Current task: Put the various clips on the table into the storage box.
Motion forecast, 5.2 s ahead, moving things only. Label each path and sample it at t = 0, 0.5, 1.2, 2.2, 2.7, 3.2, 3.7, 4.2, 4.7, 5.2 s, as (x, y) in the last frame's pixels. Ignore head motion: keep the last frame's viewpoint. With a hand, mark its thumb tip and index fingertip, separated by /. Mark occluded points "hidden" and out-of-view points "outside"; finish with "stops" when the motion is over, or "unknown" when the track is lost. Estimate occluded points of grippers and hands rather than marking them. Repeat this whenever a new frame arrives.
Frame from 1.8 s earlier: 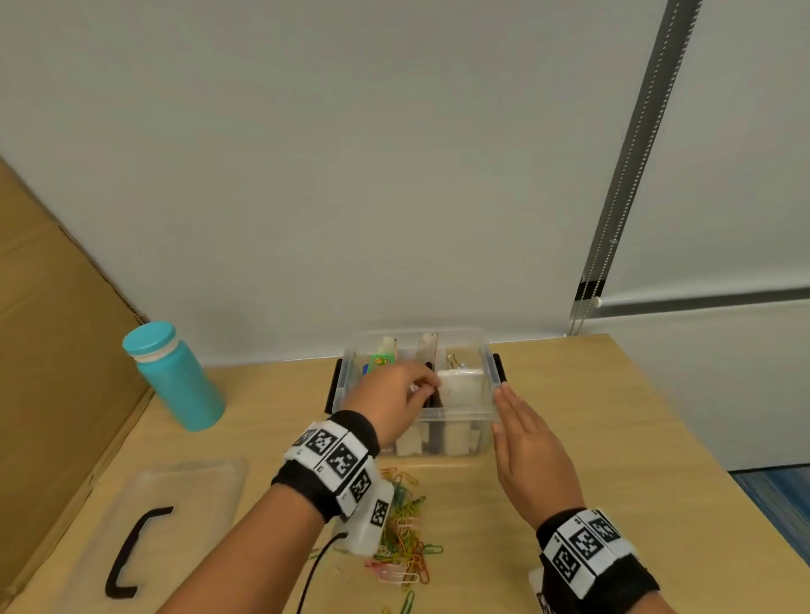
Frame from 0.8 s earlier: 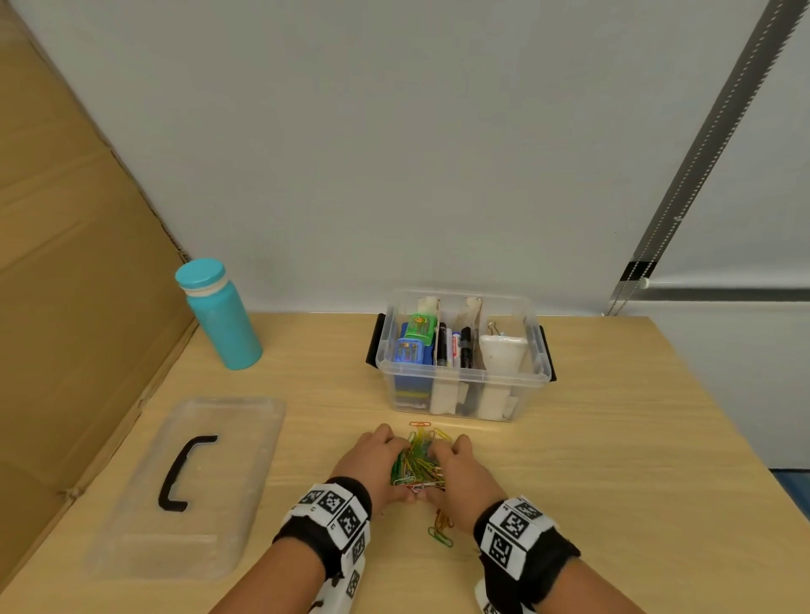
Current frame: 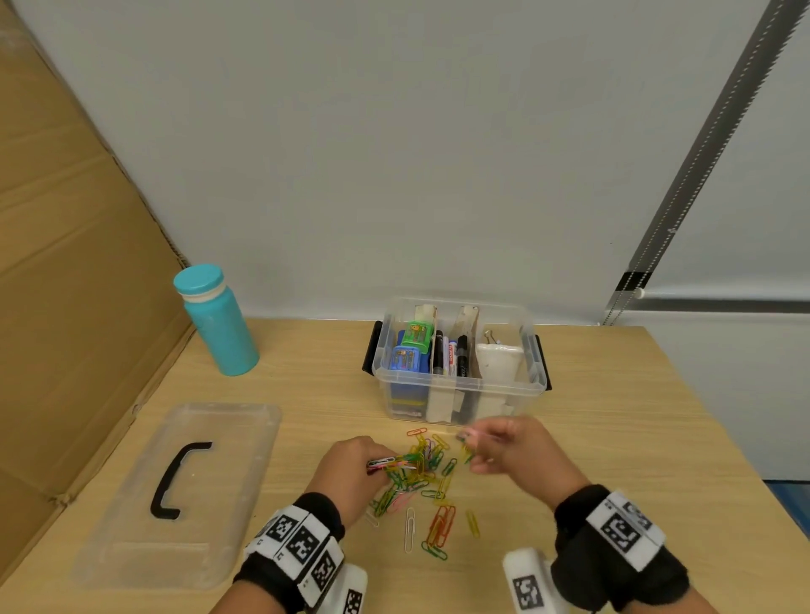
pile of colored paper clips: (424, 479) (424, 479) (424, 479) (424, 479) (423, 470) (417, 477) (421, 497) stops
small bunch of colored paper clips: (382, 465) (372, 461) (481, 356) hidden hidden hidden hidden hidden hidden hidden
bunch of yellow and green paper clips: hidden hidden hidden hidden hidden hidden (456, 472) (515, 354) (497, 368) hidden
small bunch of yellow paper clips: hidden hidden hidden hidden hidden hidden (391, 470) (377, 453) (372, 457) (423, 416)
left hand: (388, 470)/(406, 459) (381, 471)/(397, 466) (470, 358)/(483, 348) (333, 518)/(343, 487) (421, 504)/(411, 437) (409, 484)/(421, 455) (395, 469)/(402, 458) (387, 461)/(392, 454) (381, 467)/(387, 461) (431, 429)/(437, 414)
right hand: (468, 441)/(457, 437) (501, 361)/(494, 362) (529, 413)/(524, 379) (453, 512)/(469, 462) (418, 528)/(438, 437) (430, 498)/(422, 467) (454, 482)/(446, 475) (515, 362)/(509, 345) (504, 368)/(492, 363) (522, 395)/(527, 366)

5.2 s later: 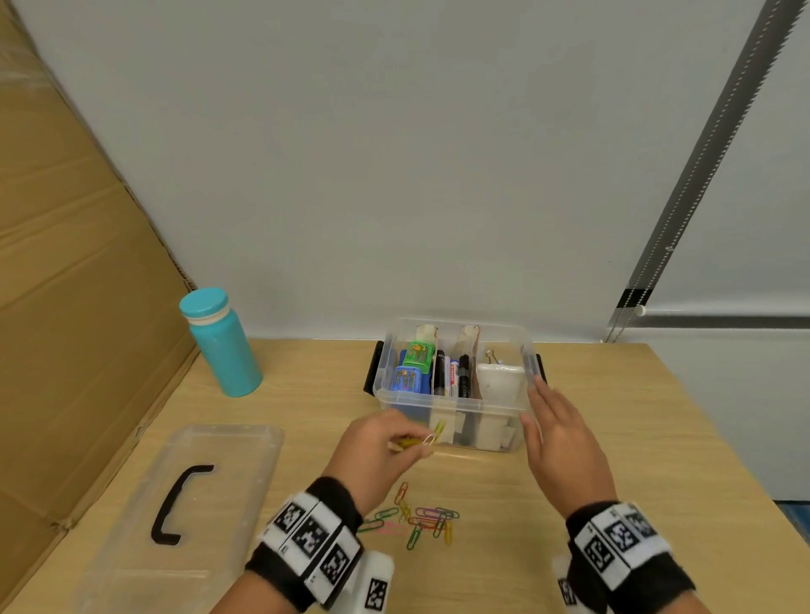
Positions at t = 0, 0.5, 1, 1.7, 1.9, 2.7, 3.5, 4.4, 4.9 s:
pile of colored paper clips: (415, 518) (415, 518) (415, 518) (401, 519) (398, 518) (406, 514) stops
left hand: (431, 452)/(437, 436) (513, 391)/(505, 389) (411, 418)/(427, 403) (366, 516)/(372, 505) (365, 513)/(370, 502) (345, 505)/(356, 498) (406, 529)/(388, 531) (365, 479)/(379, 490) (391, 513)/(385, 505)
right hand: (523, 415)/(528, 386) (527, 422)/(528, 386) (516, 432)/(531, 394) (443, 512)/(431, 505) (438, 506)/(434, 516) (448, 545)/(449, 526) (466, 491)/(456, 505) (457, 472)/(454, 492) (403, 537)/(429, 519)

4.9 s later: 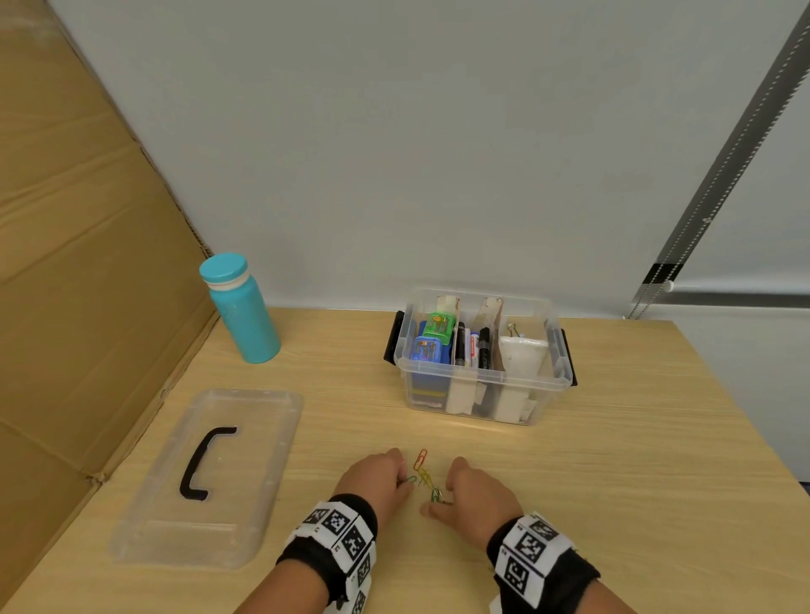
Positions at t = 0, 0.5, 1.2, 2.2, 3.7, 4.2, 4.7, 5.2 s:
clear plastic storage box: (481, 358) (481, 358) (481, 358) (481, 358) (461, 363) stops
left hand: (410, 478)/(404, 471) (383, 448)/(387, 465) (422, 447)/(412, 445) (395, 443)/(405, 431) (429, 490)/(426, 490) (507, 349)/(500, 359) (404, 375)/(408, 361) (424, 381)/(422, 362)
right hand: (423, 501)/(448, 485) (442, 477)/(451, 494) (432, 460)/(437, 456) (513, 401)/(524, 436) (506, 399)/(516, 363) (512, 401)/(515, 371) (421, 492)/(402, 480) (430, 504)/(434, 500)

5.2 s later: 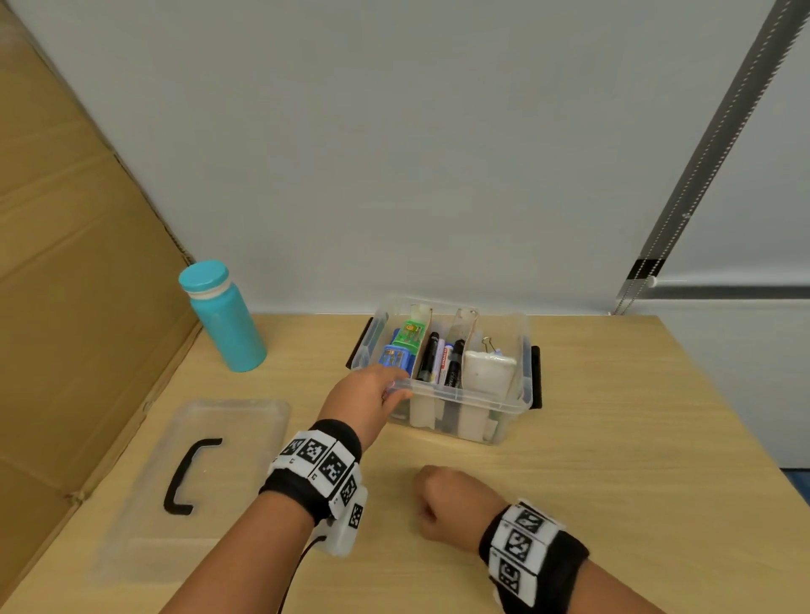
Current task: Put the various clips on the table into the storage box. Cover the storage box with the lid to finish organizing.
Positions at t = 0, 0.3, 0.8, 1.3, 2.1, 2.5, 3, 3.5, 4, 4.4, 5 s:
clear plastic storage box: (445, 371) (440, 372) (441, 372) (453, 377) (430, 383) stops
clear lid with black handle: (197, 485) (197, 485) (197, 485) (197, 485) (210, 483) (213, 469) (267, 392) (429, 328) (439, 350) (426, 357) (431, 354)
left hand: (410, 385)/(408, 366) (412, 388)/(409, 365) (509, 362)/(510, 352) (430, 399)/(436, 359) (187, 466)/(159, 444) (164, 453)/(145, 402) (226, 370)/(241, 319) (356, 331)/(335, 286) (373, 348)/(363, 316) (389, 356)/(358, 336) (403, 353)/(347, 316)
right hand: (420, 508)/(424, 504) (492, 368)/(488, 369) (519, 385)/(515, 348) (521, 390)/(518, 352) (260, 468)/(286, 429) (249, 435)/(279, 396) (322, 347)/(351, 337) (517, 337)/(521, 339) (484, 349)/(515, 324) (457, 342)/(495, 328) (459, 344)/(500, 321)

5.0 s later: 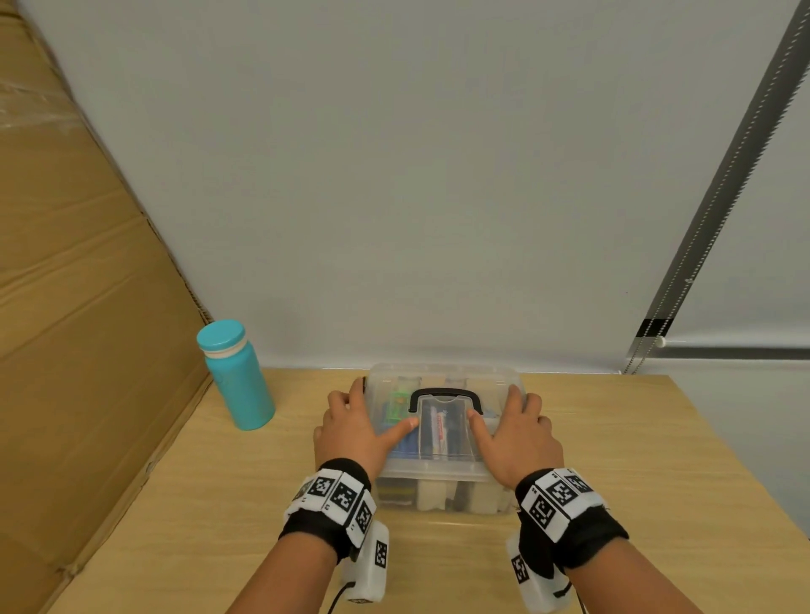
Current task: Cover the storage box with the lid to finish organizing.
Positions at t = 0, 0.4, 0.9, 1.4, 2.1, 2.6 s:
left hand: (417, 418)/(359, 377) (418, 420)/(368, 395) (409, 417)/(360, 387) (410, 416)/(373, 375) stops
right hand: (473, 409)/(513, 385) (473, 409)/(515, 384) (469, 412)/(516, 383) (466, 419)/(531, 417) (476, 417)/(532, 386) (476, 415)/(522, 379)

